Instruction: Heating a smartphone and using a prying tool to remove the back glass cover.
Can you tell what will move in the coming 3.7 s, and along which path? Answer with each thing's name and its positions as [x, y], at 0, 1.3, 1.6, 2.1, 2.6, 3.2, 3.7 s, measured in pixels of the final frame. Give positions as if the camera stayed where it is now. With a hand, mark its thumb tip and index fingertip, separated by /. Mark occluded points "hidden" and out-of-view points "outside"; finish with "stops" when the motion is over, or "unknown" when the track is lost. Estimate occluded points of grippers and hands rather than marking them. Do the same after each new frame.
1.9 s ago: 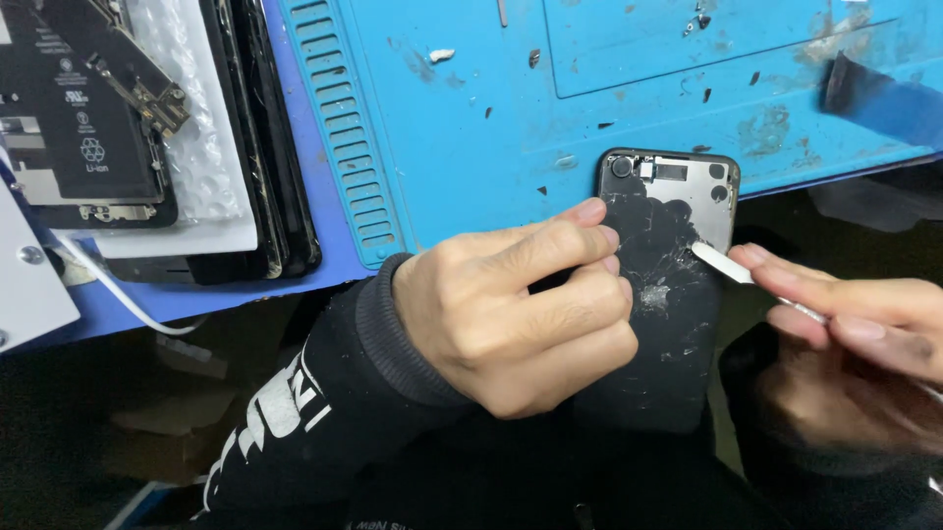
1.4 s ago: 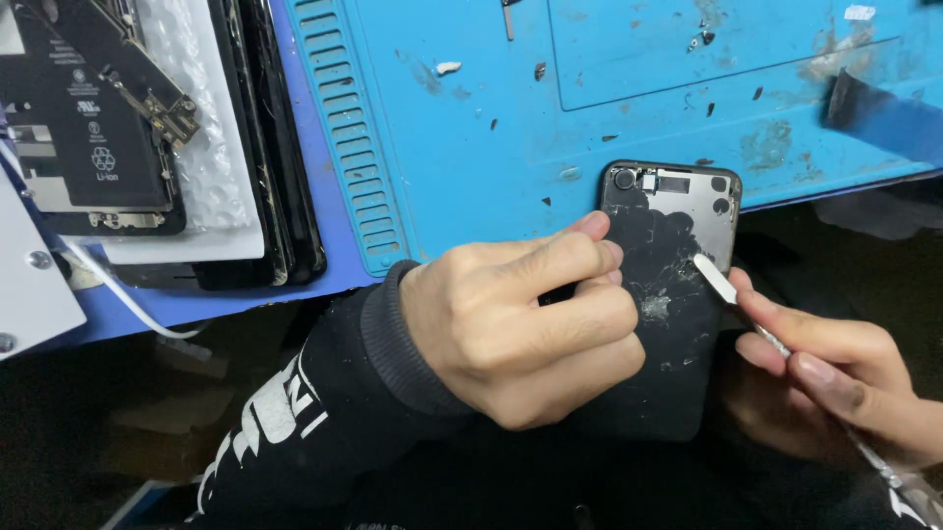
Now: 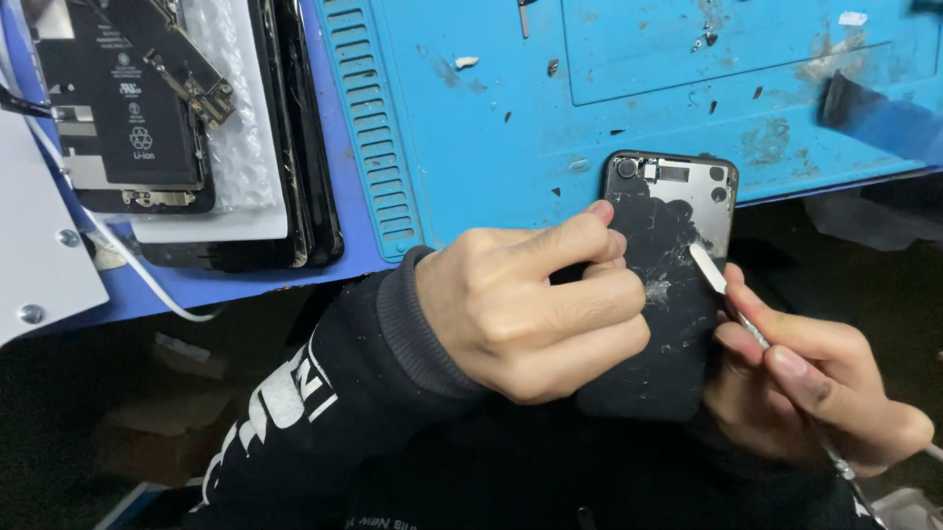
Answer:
metal prying tool: [790, 377] [797, 377] [806, 371] [791, 370] [799, 380] [814, 352] [802, 373]
left hand: [590, 307]/[586, 310] [596, 317]/[578, 320] [596, 317]/[578, 320] [591, 311]/[581, 315] [591, 317]/[570, 323] [592, 303]/[576, 318] [578, 301]/[577, 306]
right hand: [781, 355]/[733, 297] [788, 371]/[744, 304] [796, 357]/[753, 300] [779, 342]/[753, 285] [794, 376]/[732, 305] [804, 341]/[761, 272] [764, 331]/[741, 294]

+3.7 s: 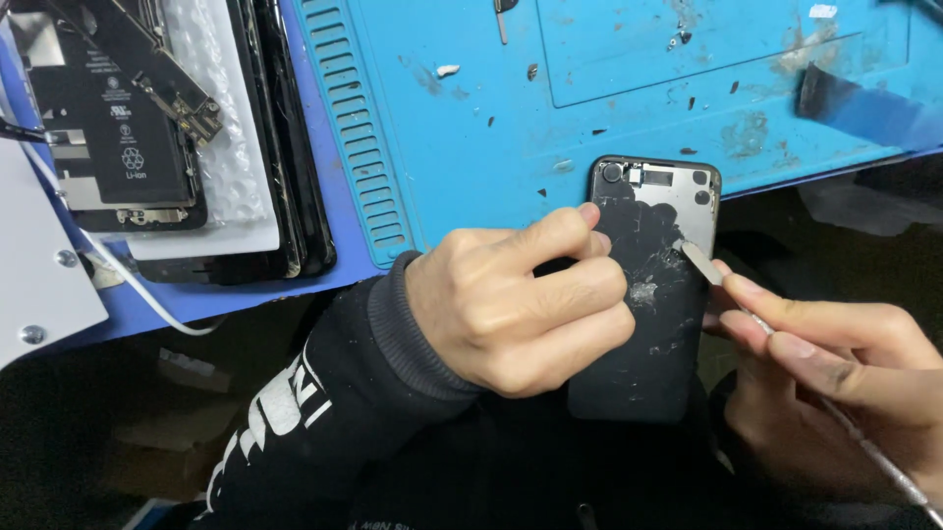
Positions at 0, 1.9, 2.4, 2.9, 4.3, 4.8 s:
black smartphone with cracked back glass: [642, 289] [631, 309] [634, 300] stops
metal prying tool: [803, 371] hidden [859, 287] [842, 306] [834, 322] [825, 325]
left hand: [575, 300]/[574, 305] [568, 306]/[564, 317] [564, 332]/[552, 321] [570, 315]/[549, 316] [566, 314]/[560, 312] [571, 324]/[565, 317]

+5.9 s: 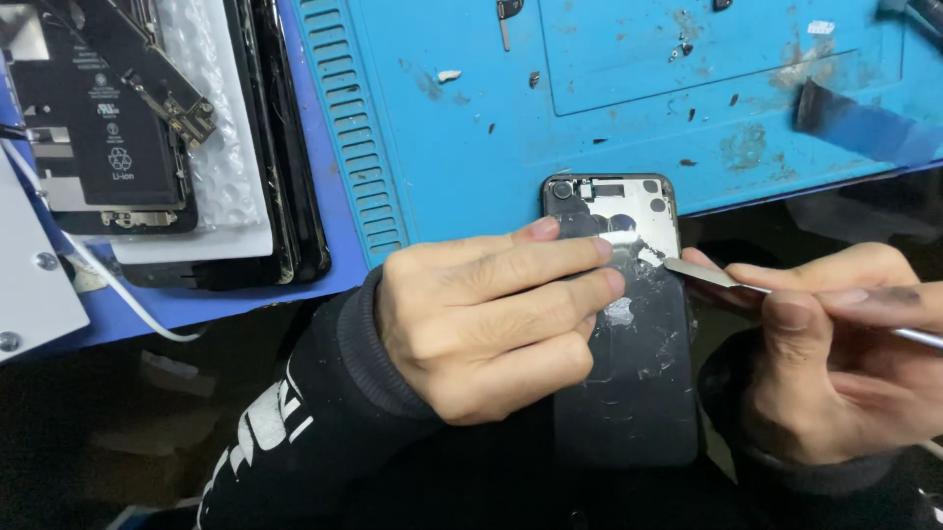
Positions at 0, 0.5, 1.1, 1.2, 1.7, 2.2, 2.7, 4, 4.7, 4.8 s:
metal prying tool: [813, 306] [821, 317] [829, 317] [828, 307] [800, 330] [809, 313] [811, 325] [805, 314] [792, 371] [790, 365]
left hand: [569, 303]/[547, 326] [557, 315]/[559, 332] [554, 322]/[553, 333] [555, 318]/[551, 328] [567, 335]/[555, 331] [555, 337]/[551, 326] [557, 348]/[546, 330] [571, 327]/[549, 329] stops
right hand: [787, 286]/[771, 293] [782, 282]/[752, 289] [791, 285]/[775, 268] [803, 291]/[759, 275] [728, 292]/[706, 260] [776, 280]/[751, 261] [752, 314]/[706, 308] [817, 317]/[724, 293] [768, 353]/[719, 312] [773, 350]/[709, 311]

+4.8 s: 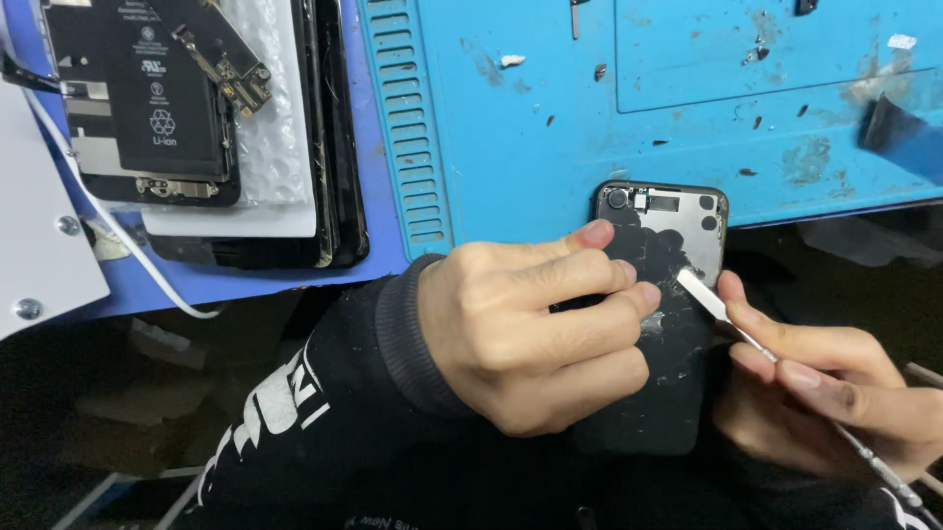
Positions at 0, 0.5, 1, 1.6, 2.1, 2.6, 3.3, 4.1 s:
metal prying tool: [803, 389] [819, 351] [816, 335] [822, 317] [823, 306] [814, 300] [826, 309] [821, 311]
right hand: [788, 372]/[722, 329] [759, 321]/[744, 279] [829, 340]/[739, 303] [789, 292]/[773, 263] [800, 284]/[782, 292] [798, 291]/[801, 292] [810, 294]/[805, 314] [784, 305]/[763, 319]

